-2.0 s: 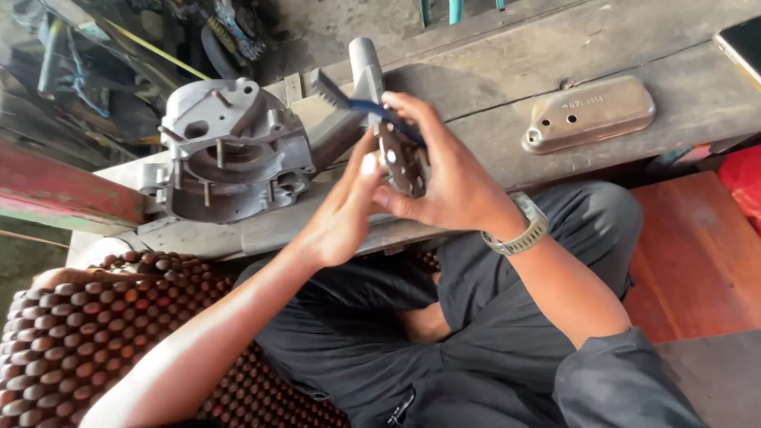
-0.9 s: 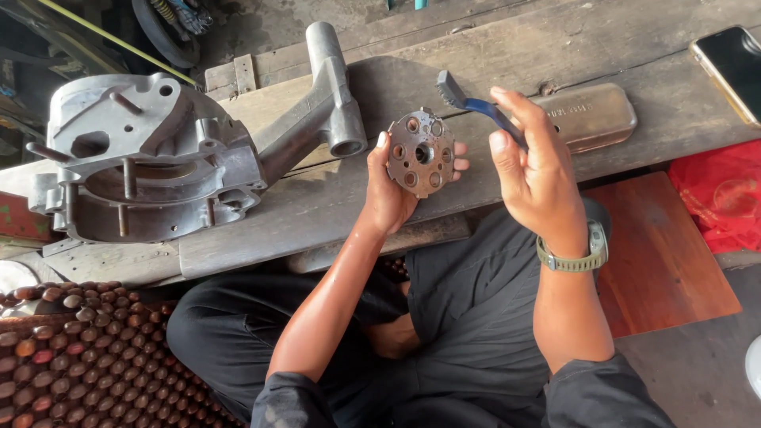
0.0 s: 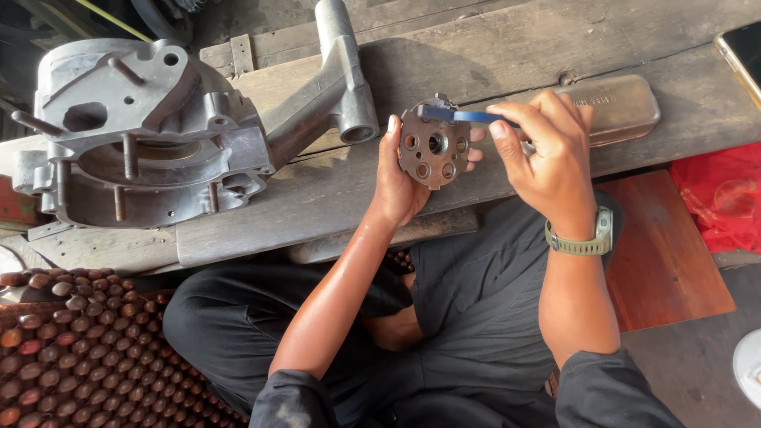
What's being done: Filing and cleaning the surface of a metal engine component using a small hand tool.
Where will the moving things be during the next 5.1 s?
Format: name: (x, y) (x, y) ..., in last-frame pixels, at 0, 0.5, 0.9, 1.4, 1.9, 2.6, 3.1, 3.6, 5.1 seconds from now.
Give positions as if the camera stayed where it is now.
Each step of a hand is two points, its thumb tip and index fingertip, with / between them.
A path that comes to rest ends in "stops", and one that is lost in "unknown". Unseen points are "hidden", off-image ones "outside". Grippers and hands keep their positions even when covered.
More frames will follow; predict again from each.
blue-handled wire brush: (478, 117) (460, 130) (460, 129) (482, 113) (486, 110) (487, 111) (495, 107) (484, 116) (501, 110)
left hand: (386, 113)/(455, 112) (391, 119)/(452, 116) (392, 123)/(452, 116) (397, 123)/(461, 116) (398, 123)/(463, 117) (399, 123)/(462, 117) stops
right hand: (491, 123)/(487, 109) (473, 131)/(471, 118) (471, 130)/(471, 118) (494, 118)/(493, 108) (496, 116)/(496, 106) (494, 113)/(497, 102) (504, 109)/(505, 101) (493, 118)/(495, 108) (512, 108)/(511, 104)

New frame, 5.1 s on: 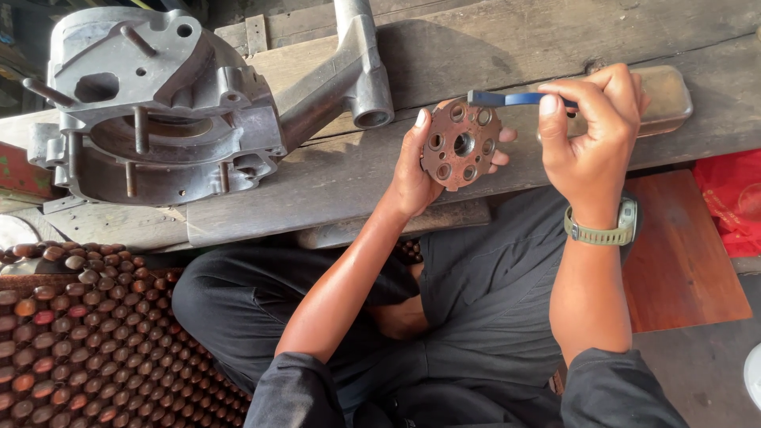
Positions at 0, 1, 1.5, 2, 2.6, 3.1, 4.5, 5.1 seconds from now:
blue-handled wire brush: (528, 99) (499, 117) (499, 118) (516, 109) (516, 109) (502, 119) (520, 112) (528, 108)
right hand: (540, 97)/(539, 92) (512, 112)/(512, 110) (511, 114)/(514, 115) (528, 105)/(530, 107) (529, 105)/(531, 103) (511, 118)/(518, 104) (533, 108)/(544, 84) (539, 106)/(556, 78)

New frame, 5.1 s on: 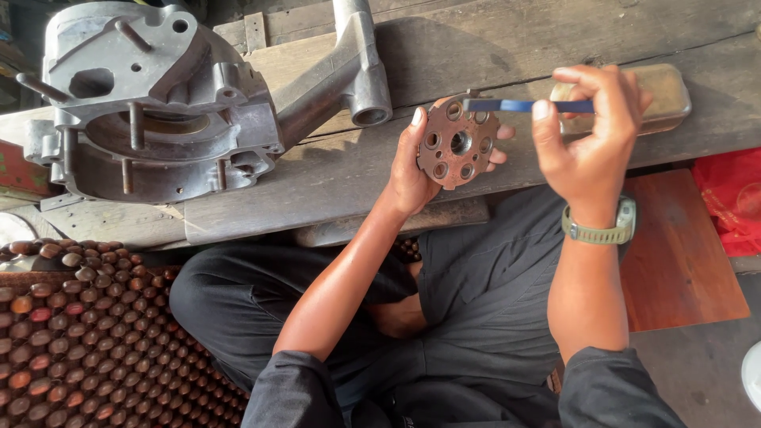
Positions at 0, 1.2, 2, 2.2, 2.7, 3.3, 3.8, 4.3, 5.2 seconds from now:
blue-handled wire brush: (526, 106) (532, 105) (514, 112) (534, 104) (524, 109) (507, 117) (518, 113) (536, 105) (526, 116)
right hand: (536, 104)/(553, 76) (542, 101)/(563, 68) (525, 109)/(542, 77) (545, 101)/(566, 68) (535, 108)/(553, 74) (516, 115)/(536, 83) (530, 110)/(549, 72) (546, 101)/(573, 64) (534, 112)/(558, 75)

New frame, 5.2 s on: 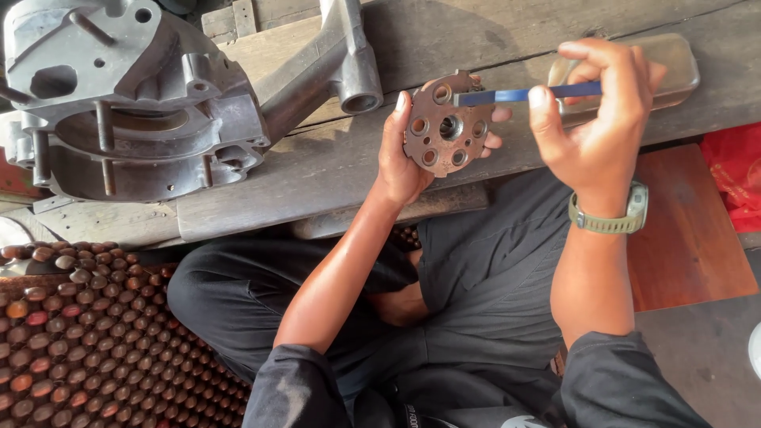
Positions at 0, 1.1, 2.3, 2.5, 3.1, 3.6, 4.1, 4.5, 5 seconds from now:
round perforated metal clutch plate: (448, 125) (483, 56) (477, 62) stops
blue-handled wire brush: (524, 95) (744, 17) outside (659, 50) (507, 129) (480, 135) (451, 129) (466, 114) (469, 105)
oblong stamped metal cover: (618, 78) (618, 78) (570, 114) (487, 139) (412, 150) (409, 148) (408, 138) (408, 145) (422, 150)
left hand: (403, 95)/(474, 77) (494, 84)/(482, 4) (537, 152)/(562, 70) (471, 180)/(479, 110) (409, 186)/(395, 125) (400, 195)/(371, 119) (387, 181)/(360, 130) (384, 182)/(365, 140) (394, 189)/(376, 141)
right hand: (533, 91)/(559, 49) outside outside (678, 61)/(696, 45) (518, 131)/(533, 118) (496, 138)/(508, 130) (475, 133)/(479, 127) (490, 116)/(499, 118) (468, 99)/(496, 98)

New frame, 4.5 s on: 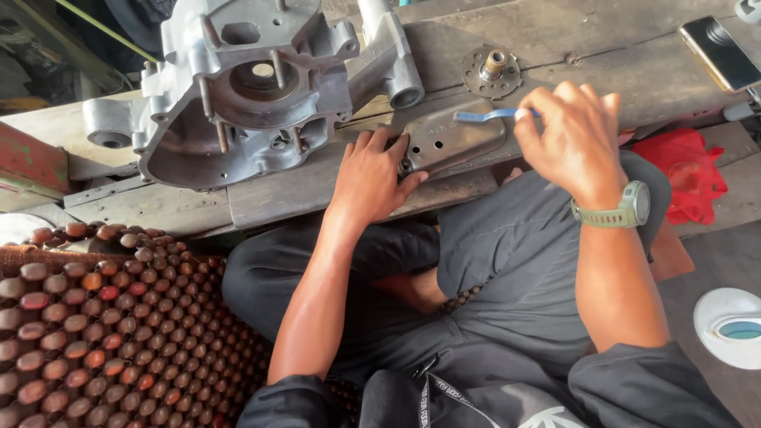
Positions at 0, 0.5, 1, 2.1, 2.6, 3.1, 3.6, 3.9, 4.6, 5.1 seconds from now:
blue-handled wire brush: (502, 114) (498, 109) (505, 115) (500, 138) (514, 131) (525, 126) (532, 120) (508, 137) (541, 117) (537, 120)
oblong stamped metal cover: (452, 139) (470, 141) (485, 145) stops
left hand: (421, 175)/(404, 138) (436, 179)/(420, 137) (444, 182)/(434, 138) (454, 185)/(437, 130) stops
right hand: (523, 115)/(529, 117) (500, 103)/(520, 105) (506, 104)/(530, 112) (495, 126)/(525, 127) (510, 118)/(544, 122) (524, 110)/(555, 118) (531, 105)/(565, 112) (503, 125)/(536, 127) (541, 102)/(573, 113) (536, 108)/(568, 115)

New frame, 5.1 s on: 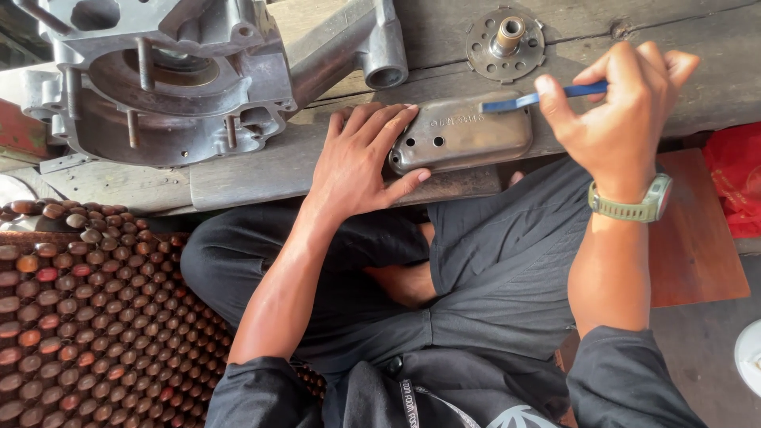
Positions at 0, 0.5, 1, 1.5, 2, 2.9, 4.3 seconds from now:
blue-handled wire brush: (542, 96) (536, 98) (524, 102) (520, 103) (507, 108) (515, 104) (522, 96)
right hand: (542, 79)/(583, 91) (535, 79)/(575, 94) (525, 86)/(562, 98) (518, 86)/(558, 98) (503, 91)/(542, 103) (513, 86)/(550, 100) (518, 81)/(560, 92)

